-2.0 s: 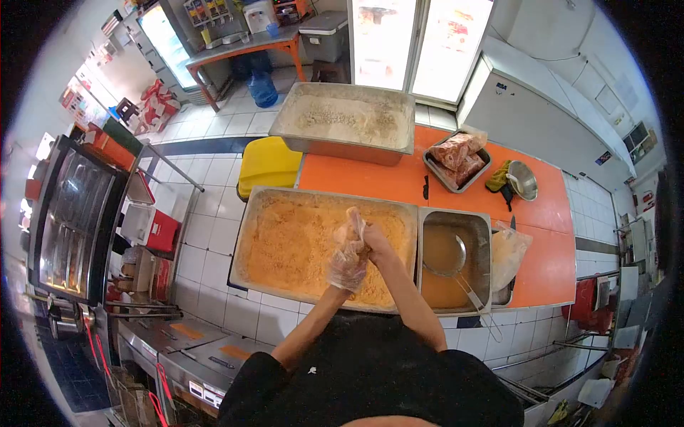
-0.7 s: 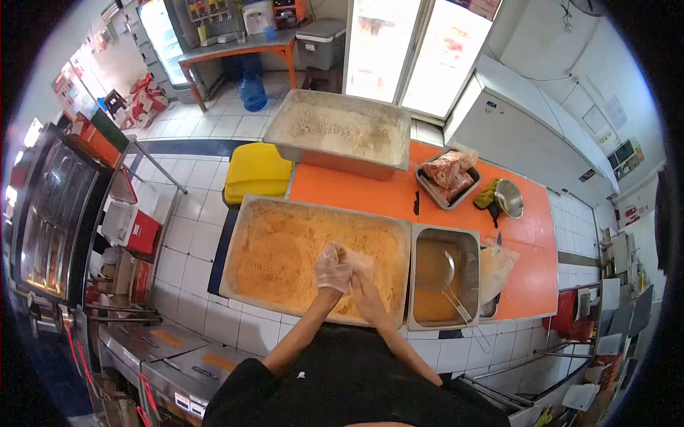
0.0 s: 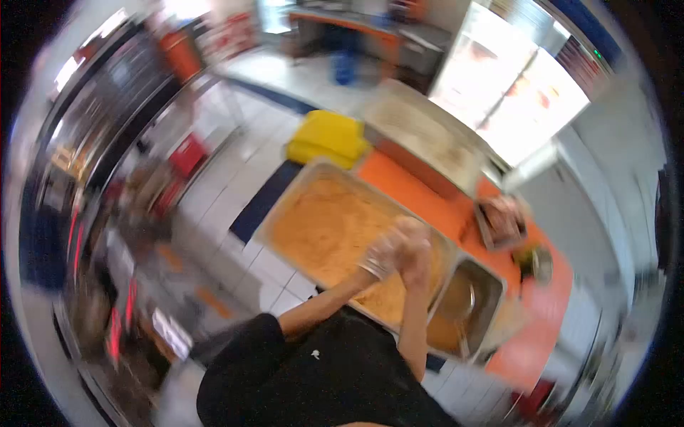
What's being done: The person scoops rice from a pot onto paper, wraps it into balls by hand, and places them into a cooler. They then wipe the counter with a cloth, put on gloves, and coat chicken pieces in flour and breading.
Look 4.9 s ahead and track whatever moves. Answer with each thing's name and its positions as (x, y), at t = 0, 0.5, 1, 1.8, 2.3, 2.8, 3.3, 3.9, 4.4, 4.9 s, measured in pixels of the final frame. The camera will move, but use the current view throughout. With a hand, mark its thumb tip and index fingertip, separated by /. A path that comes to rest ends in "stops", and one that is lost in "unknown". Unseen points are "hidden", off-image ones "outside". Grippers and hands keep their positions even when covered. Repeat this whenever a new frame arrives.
left hand: (405, 248)/(402, 244) (390, 247)/(384, 240) (399, 281)/(398, 270) (412, 281)/(405, 277) (398, 249)/(400, 243) (404, 265)/(405, 263) (399, 235)/(401, 230) (391, 273)/(391, 265) (384, 265)/(380, 263) (325, 193)/(323, 192)
right hand: (418, 235)/(412, 227) (393, 239)/(388, 232) (391, 263)/(386, 258) (418, 243)/(395, 231) (431, 260)/(387, 253) (436, 272)/(397, 264) (427, 269)/(414, 252) (404, 258)/(401, 257) (386, 260)/(384, 256) (386, 255)/(384, 252)

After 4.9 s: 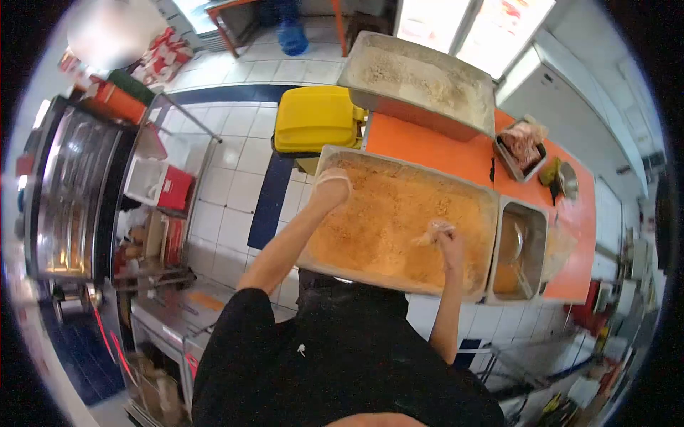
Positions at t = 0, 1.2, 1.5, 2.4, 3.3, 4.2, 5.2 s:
left hand: (348, 184)/(346, 184) (240, 219)/(241, 218) (178, 229)/(177, 230) (176, 163)/(176, 164) (223, 146)/(225, 144) (360, 192)/(365, 193) (543, 303)/(539, 296)
right hand: (437, 231)/(434, 228) (383, 184)/(390, 177) (323, 141)/(333, 134) (317, 151)/(318, 151) (299, 169)/(305, 172) (356, 228)/(375, 238) (523, 419)/(525, 413)

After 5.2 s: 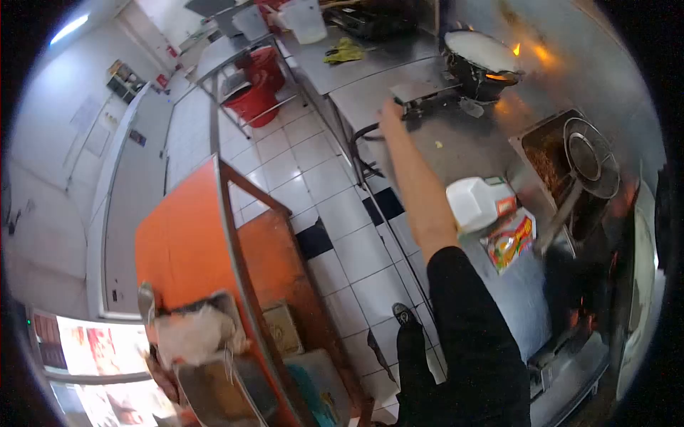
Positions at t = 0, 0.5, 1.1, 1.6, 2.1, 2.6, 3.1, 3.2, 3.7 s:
green cleaning cloth: (344, 51) (344, 51) (344, 51) (344, 51) (332, 39) (328, 8) (495, 96) (499, 109) (465, 102)
left hand: (207, 426)/(210, 419) (204, 306)/(217, 305) (321, 305)/(330, 309) (308, 216)/(311, 220) (280, 209)/(284, 213) (290, 169)/(291, 171) (279, 171)/(281, 172) (281, 181)/(284, 182) (290, 223)/(289, 228)
right hand: (389, 95)/(381, 100) (391, 111)/(386, 110) (334, 117)/(330, 123) (332, 60)/(339, 61) (329, 40)/(337, 41) outside/(345, 6) (484, 91)/(501, 97) (484, 107)/(504, 108) (453, 113)/(464, 111)

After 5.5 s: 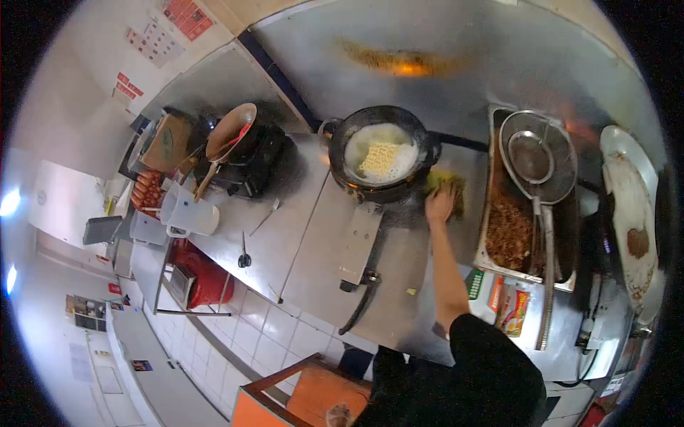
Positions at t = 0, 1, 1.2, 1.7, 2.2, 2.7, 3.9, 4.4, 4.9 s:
green cleaning cloth: (446, 192) (401, 222) (411, 210) (435, 210) (435, 194) (392, 231) (399, 269) stops
left hand: (336, 407)/(337, 402) (344, 400)/(344, 402) (342, 403)/(345, 407) (343, 408)/(350, 410) (350, 425)/(350, 423) (341, 401)/(345, 404) (313, 399)/(312, 400) (319, 376)/(323, 378) (306, 384)/(310, 385)
right hand: (434, 187)/(444, 176) (396, 234)/(397, 228) (399, 220)/(403, 213) (428, 214)/(437, 200) (429, 198)/(430, 188) (390, 234)/(384, 223) (340, 278)/(345, 280) stops

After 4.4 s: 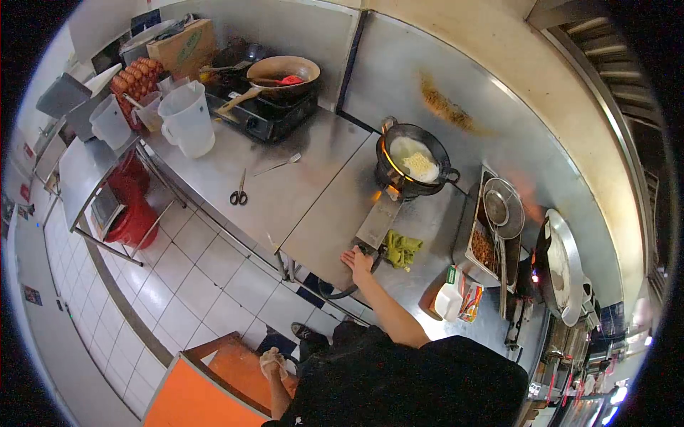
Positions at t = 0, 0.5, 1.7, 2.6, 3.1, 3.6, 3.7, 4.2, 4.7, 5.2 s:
left hand: (273, 350)/(277, 353) (267, 356)/(272, 358) outside outside outside outside outside outside outside outside
right hand: (355, 243)/(354, 247) (353, 246)/(351, 249) outside outside outside outside outside outside outside outside

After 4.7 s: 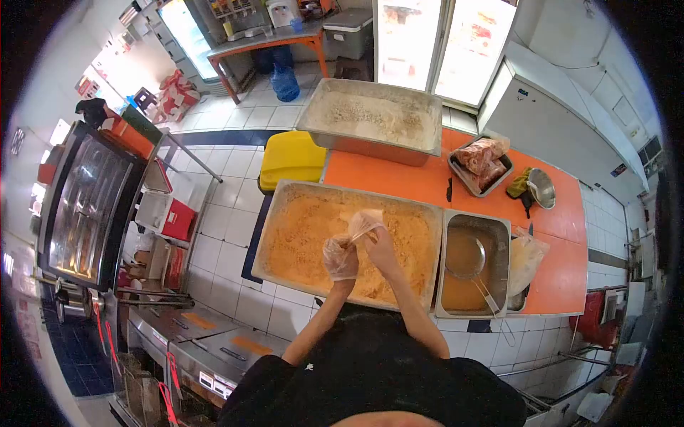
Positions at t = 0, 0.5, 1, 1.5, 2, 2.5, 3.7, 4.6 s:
small steel tray of bagged chicken: (480, 165) (480, 165) (480, 165) (480, 165) (480, 165) (480, 165) (480, 165) (483, 197)
left hand: (356, 238)/(348, 239) (364, 235)/(358, 234) (357, 242)/(353, 241) (353, 250)/(348, 248) (354, 235)/(350, 235) (367, 259)/(363, 259) (528, 192)/(525, 187) (493, 190)/(497, 176)
right hand: (360, 230)/(362, 220) (364, 214)/(357, 212) (356, 205)/(343, 212) (346, 254)/(347, 249) (358, 215)/(344, 222) (352, 233)/(350, 218) (564, 272)/(563, 277) (538, 191)/(539, 198)

